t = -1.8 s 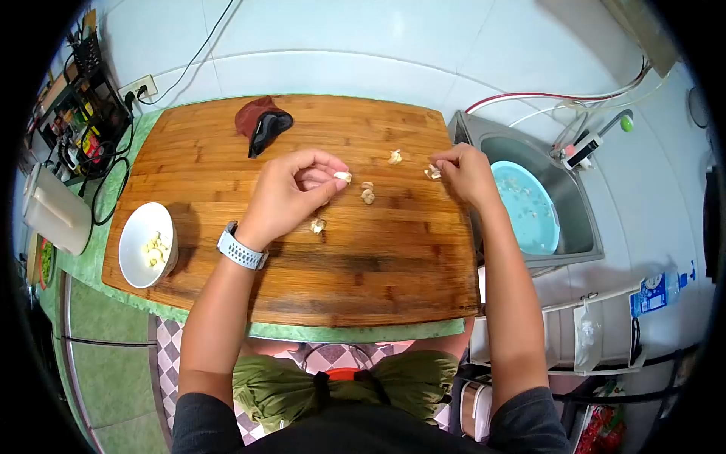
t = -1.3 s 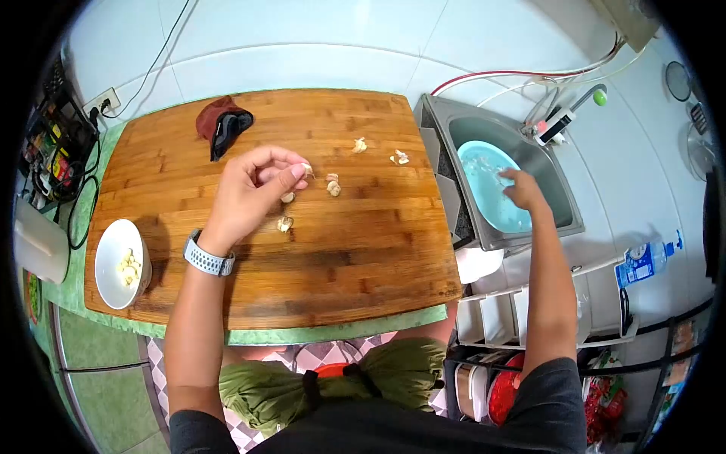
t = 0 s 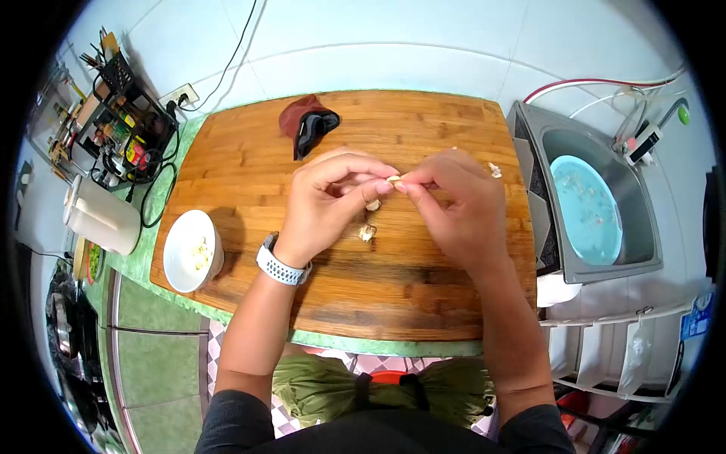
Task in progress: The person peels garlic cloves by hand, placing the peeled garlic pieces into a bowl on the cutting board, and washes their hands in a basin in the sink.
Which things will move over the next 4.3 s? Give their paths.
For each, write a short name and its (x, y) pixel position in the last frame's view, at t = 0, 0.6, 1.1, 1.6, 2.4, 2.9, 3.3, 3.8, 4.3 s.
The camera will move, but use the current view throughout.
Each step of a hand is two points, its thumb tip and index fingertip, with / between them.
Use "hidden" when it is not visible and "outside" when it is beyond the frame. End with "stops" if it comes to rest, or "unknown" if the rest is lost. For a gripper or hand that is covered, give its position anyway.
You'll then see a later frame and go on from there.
small garlic clove: (394, 179) (391, 180) (387, 175) (384, 172) (384, 177) (380, 191) (387, 183) stops
right hand: (410, 182)/(417, 182) (410, 189)/(415, 187) (410, 179)/(410, 173) (409, 182)/(409, 171) (397, 183)/(397, 167) (396, 189)/(388, 180) (400, 182)/(397, 172) (402, 184)/(401, 176) (402, 186)/(401, 181)

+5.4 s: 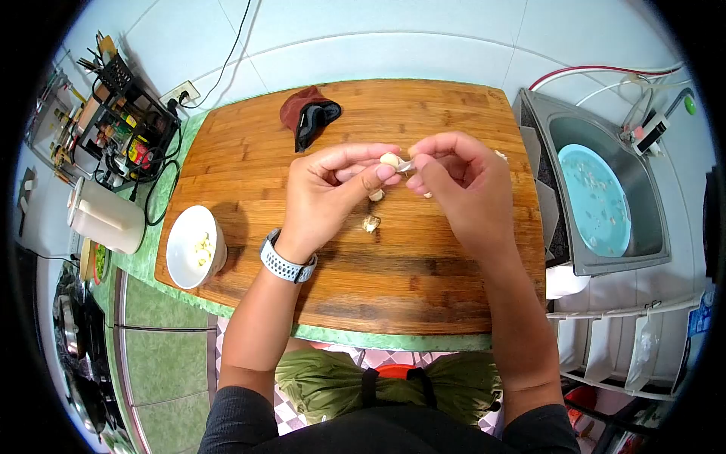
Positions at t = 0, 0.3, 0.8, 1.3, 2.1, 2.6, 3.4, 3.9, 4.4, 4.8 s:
small garlic clove: (390, 160) (396, 166) (400, 173) (392, 164) (391, 161) (394, 167) (399, 164) (401, 165) (396, 160) (372, 151)
left hand: (387, 170)/(391, 149) (392, 175)/(395, 153) (396, 179)/(401, 159) (390, 169)/(396, 156) (382, 167)/(384, 150) (392, 175)/(388, 161) (388, 172)/(384, 168) (389, 171)/(392, 162) (381, 164)/(385, 146) (367, 156)/(379, 138)
right hand: (416, 162)/(414, 159) (412, 169)/(414, 161) (415, 171)/(420, 167) (413, 164)/(412, 161) (411, 161)/(409, 162) (409, 171)/(412, 163) (411, 165)/(409, 164) (412, 164)/(407, 162) (416, 159)/(410, 159) (429, 150)/(422, 151)

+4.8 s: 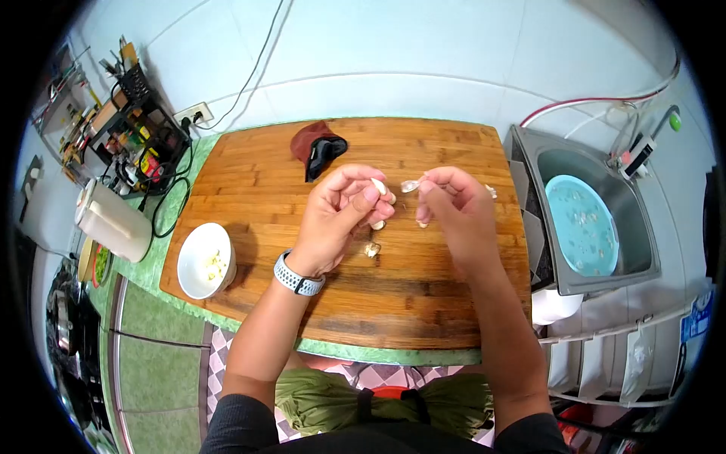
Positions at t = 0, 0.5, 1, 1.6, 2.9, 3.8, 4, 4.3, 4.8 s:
small garlic clove: (379, 186) (179, 202) hidden hidden hidden hidden hidden hidden hidden
plump garlic clove: hidden hidden hidden hidden hidden (402, 187) (398, 189) (391, 189) (384, 187)
papery piece of garlic skin: (410, 185) (429, 168) (479, 137) (599, 184) hidden hidden hidden hidden hidden
partial garlic bulb: hidden (384, 199) (384, 199) (384, 199) (382, 197) (370, 188) (366, 197) hidden hidden
left hand: (375, 190)/(385, 175) (174, 208)/(176, 194) (182, 253)/(184, 247) (236, 236)/(229, 235) (349, 180)/(338, 186) (370, 195)/(361, 188) (373, 198)/(366, 181) (376, 195)/(381, 182) (381, 198)/(381, 180)
right hand: (426, 186)/(420, 187) (441, 168)/(439, 167) (490, 142)/(488, 142) (605, 189)/(606, 188) (392, 201)/(384, 188) (407, 181)/(398, 180) (405, 184)/(396, 180) (402, 187)/(395, 177) (397, 193)/(395, 178)

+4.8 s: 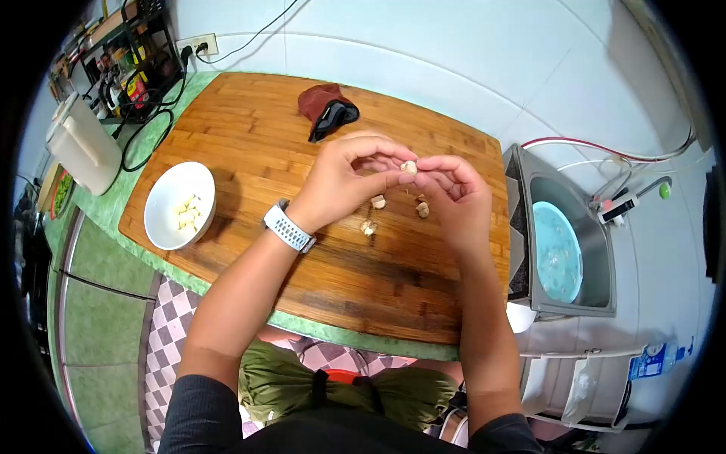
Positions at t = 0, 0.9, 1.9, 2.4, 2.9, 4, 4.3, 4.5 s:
plump garlic clove: (410, 167) (417, 174) (420, 169) (417, 175) (407, 174) (418, 175) stops
left hand: (406, 178)/(410, 159) (408, 180)/(418, 164) (409, 173)/(415, 160) (409, 170)/(419, 163) (401, 160)/(409, 164) (410, 176)/(408, 163) stops
right hand: (419, 177)/(420, 161) (429, 175)/(433, 171) (435, 176)/(438, 169) (429, 183)/(439, 178) (427, 191)/(436, 187) (426, 184)/(426, 173) (427, 184)/(428, 178) (428, 185)/(430, 181)

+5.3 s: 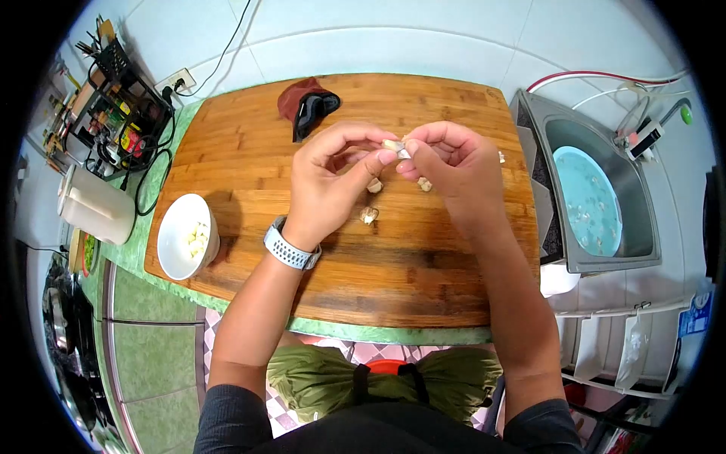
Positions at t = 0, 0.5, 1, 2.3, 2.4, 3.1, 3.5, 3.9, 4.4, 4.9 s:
plump garlic clove: (392, 145) (378, 135) (383, 141) (397, 152) (397, 152) (387, 139) (385, 141) stops
left hand: (388, 157)/(386, 139) (374, 144)/(376, 128) (382, 151)/(384, 132) (387, 155)/(402, 132) (390, 158)/(403, 135) (380, 146)/(387, 118) (382, 154)/(387, 128) stops
right hand: (409, 148)/(405, 145) (419, 140)/(417, 133) (404, 154)/(415, 147) (410, 151)/(413, 146) (409, 153)/(414, 148) (418, 142)/(416, 124) (409, 156)/(409, 141) (408, 155)/(413, 145) stops

